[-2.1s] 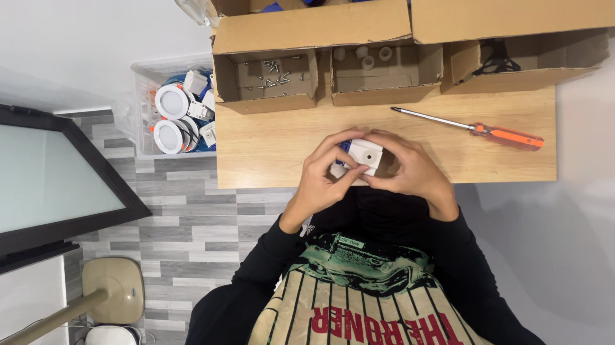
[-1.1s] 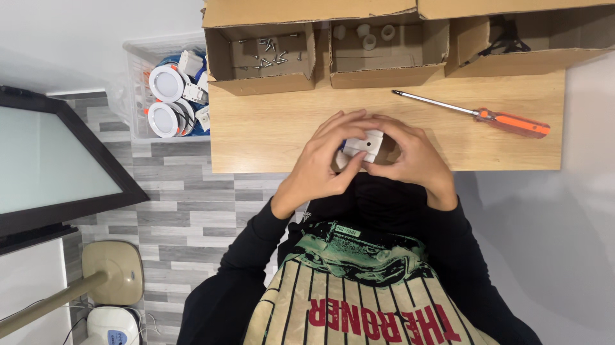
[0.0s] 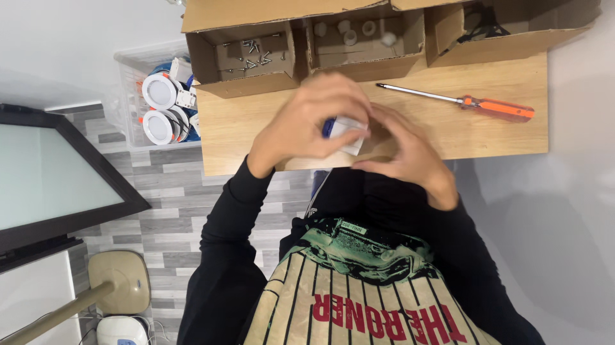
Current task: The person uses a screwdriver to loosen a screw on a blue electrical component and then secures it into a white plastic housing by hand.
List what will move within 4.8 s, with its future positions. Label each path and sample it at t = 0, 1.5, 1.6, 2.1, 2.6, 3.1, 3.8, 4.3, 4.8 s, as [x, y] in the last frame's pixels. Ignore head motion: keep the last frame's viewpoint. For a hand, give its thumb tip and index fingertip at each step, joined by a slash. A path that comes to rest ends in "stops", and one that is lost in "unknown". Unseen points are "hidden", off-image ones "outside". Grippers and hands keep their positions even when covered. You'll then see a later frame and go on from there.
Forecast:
white plastic housing with blue end: [344, 133] [321, 118] [322, 119] [322, 118] [322, 117] [323, 117] [328, 125] [330, 129] [325, 124]
orange-handled screwdriver: [458, 101] [436, 155] [434, 156] [435, 157] [432, 154] [433, 154] [428, 139] [427, 132] [425, 127]
left hand: [363, 128]/[367, 126] [340, 143]/[322, 111] [341, 144]/[322, 112] [341, 141]/[323, 112] [342, 140]/[323, 112] [343, 139]/[323, 112] [349, 141]/[330, 111] [343, 140]/[330, 111] [341, 134]/[324, 105]
right hand: [357, 167]/[365, 106] [482, 158]/[481, 150] [480, 157]/[479, 149] [471, 162]/[472, 147] [473, 167]/[466, 145] [463, 162]/[475, 151] [458, 153]/[474, 142] [462, 135]/[462, 130] [473, 115]/[463, 126]

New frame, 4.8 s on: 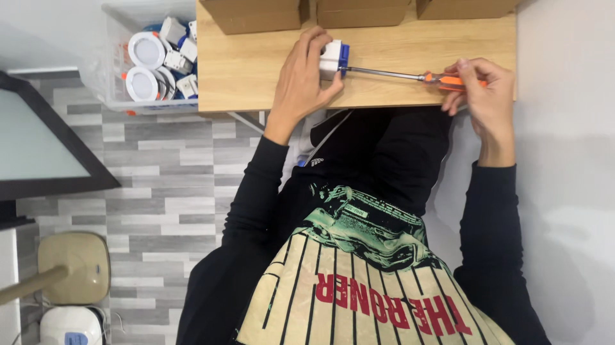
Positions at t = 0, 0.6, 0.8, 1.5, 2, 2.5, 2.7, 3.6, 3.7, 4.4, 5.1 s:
white plastic housing with blue end: [329, 58] [328, 55] [331, 53] [329, 53] [327, 52] [326, 50] [326, 50] [324, 41] [324, 41] [331, 47] [331, 54]
orange-handled screwdriver: [417, 78] [419, 70] [422, 80] [419, 86] [417, 85] [429, 95] [432, 100] [455, 82] [454, 80] [441, 84] [427, 83]
small silver screw: [342, 68] [343, 68] [344, 71] [339, 80] [341, 80] [346, 92] [344, 67] hidden hidden hidden hidden
left hand: [341, 75]/[328, 42] [340, 73]/[326, 43] [342, 73]/[326, 42] [341, 73]/[325, 43] [340, 73]/[325, 44] [342, 70]/[325, 44] [345, 74]/[332, 45] [299, 18]/[286, 17] [328, 53]/[313, 28] [341, 65]/[333, 47] [342, 71]/[345, 46]
right hand: [461, 61]/[451, 75] [461, 66]/[456, 65] [462, 68]/[453, 80] [458, 71]/[453, 81] [459, 71]/[453, 74] [462, 102]/[472, 94] [468, 106]/[477, 99] [486, 97]/[497, 86] [493, 90]/[499, 79] [491, 71]/[489, 74] [474, 69]/[475, 73]

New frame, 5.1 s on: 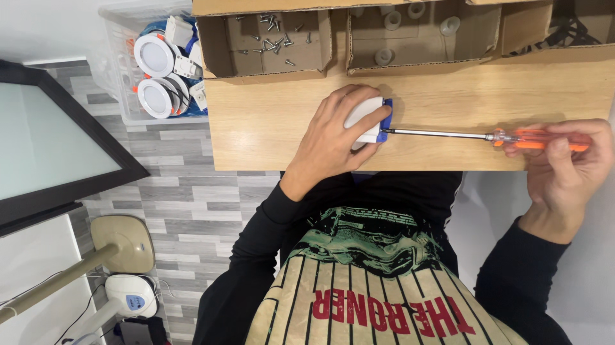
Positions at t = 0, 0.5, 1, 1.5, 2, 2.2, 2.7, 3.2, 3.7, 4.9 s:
orange-handled screwdriver: [486, 137] [480, 143] [480, 142] [476, 145] [478, 144] stops
left hand: [381, 135]/[386, 110] [382, 134]/[386, 110] [382, 134]/[386, 110] [384, 135]/[387, 109] [386, 134]/[388, 109] [386, 135]/[387, 109] [384, 134]/[388, 109] [392, 144]/[387, 109] [384, 137]/[388, 108] [379, 135]/[387, 110]
right hand: [554, 136]/[554, 133] [536, 143]/[532, 143] [517, 162]/[535, 151] [526, 145]/[523, 140] [534, 142]/[517, 134] [525, 140]/[524, 136] [522, 147]/[536, 130] [521, 154]/[540, 142] [524, 140]/[525, 135] [534, 150]/[534, 131]

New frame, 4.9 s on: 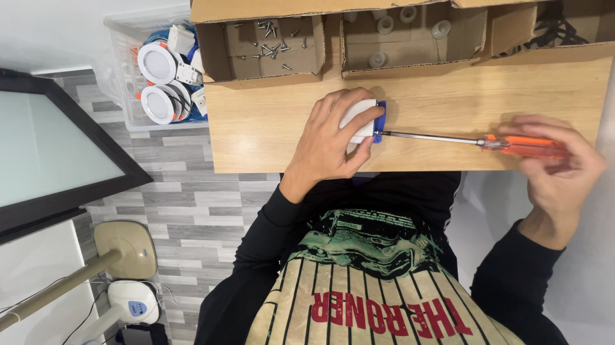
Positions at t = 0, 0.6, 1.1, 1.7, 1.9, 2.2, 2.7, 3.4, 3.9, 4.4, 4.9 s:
white plastic housing with blue end: [362, 122] [362, 121] [361, 121] [362, 121] [361, 121] [361, 122] [360, 121] [360, 121] [360, 121] [362, 136] [363, 135]
orange-handled screwdriver: [476, 142] [476, 143] [471, 147] [472, 148] [475, 145] [482, 144] [490, 145] [514, 132] [517, 137] [494, 148] [484, 153]
left hand: [372, 136]/[379, 112] [372, 136]/[379, 112] [372, 135]/[379, 111] [371, 134]/[378, 110] [373, 135]/[379, 110] [383, 142]/[384, 117] [394, 134]/[394, 129] [334, 96]/[321, 88] [383, 142]/[367, 99] [386, 157]/[371, 138] [384, 153]/[381, 136]
right hand: [527, 150]/[526, 131] [509, 160]/[536, 143] [510, 154]/[519, 144] [514, 153]/[525, 139] [510, 163]/[528, 152] [524, 161]/[543, 154] [535, 163]/[555, 157] [564, 156]/[578, 148] [579, 154]/[587, 144] [566, 150]/[571, 144] [555, 156]/[558, 148]

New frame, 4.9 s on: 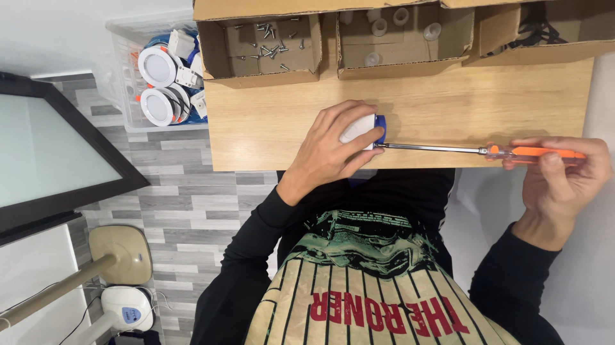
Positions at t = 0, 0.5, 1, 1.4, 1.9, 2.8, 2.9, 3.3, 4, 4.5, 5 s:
right hand: [548, 152]/[550, 145] [538, 143]/[538, 142] [517, 159]/[530, 147] [516, 164]/[525, 140] [509, 161]/[527, 149] [506, 165]/[525, 149] [518, 149]/[512, 139] [508, 155]/[520, 148] [515, 154]/[523, 147] [526, 140]/[516, 144] [523, 157]/[528, 138]

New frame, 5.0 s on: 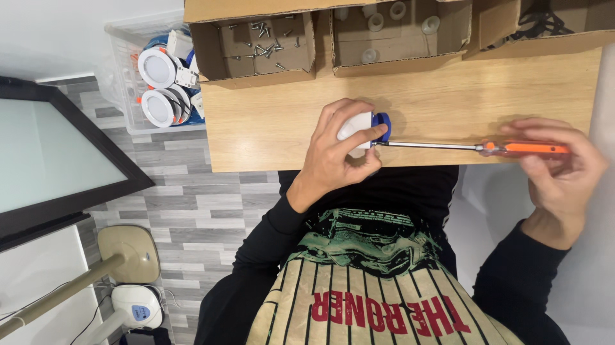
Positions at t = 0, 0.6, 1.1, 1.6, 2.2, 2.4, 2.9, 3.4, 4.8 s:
orange-handled screwdriver: [475, 147] [476, 150] [474, 152] [485, 154] [495, 147] [496, 146] [499, 145] [481, 145] [466, 149]
small silver screw: [374, 143] [375, 143] [374, 142] [379, 141] [279, 53] hidden hidden hidden hidden
left hand: [369, 143]/[384, 129] [373, 143]/[382, 128] [372, 142]/[383, 128] [383, 141]/[382, 134] [287, 59]/[274, 67] [321, 94]/[305, 95] [383, 153]/[369, 114] [377, 143]/[374, 126] [378, 141]/[384, 127]
right hand: [525, 154]/[530, 134] [518, 161]/[529, 153] [532, 144]/[519, 141] [539, 167]/[543, 154] [555, 167]/[553, 151] [554, 170]/[554, 150] [575, 155]/[570, 146] [551, 152]/[549, 144] [524, 139]/[511, 134]

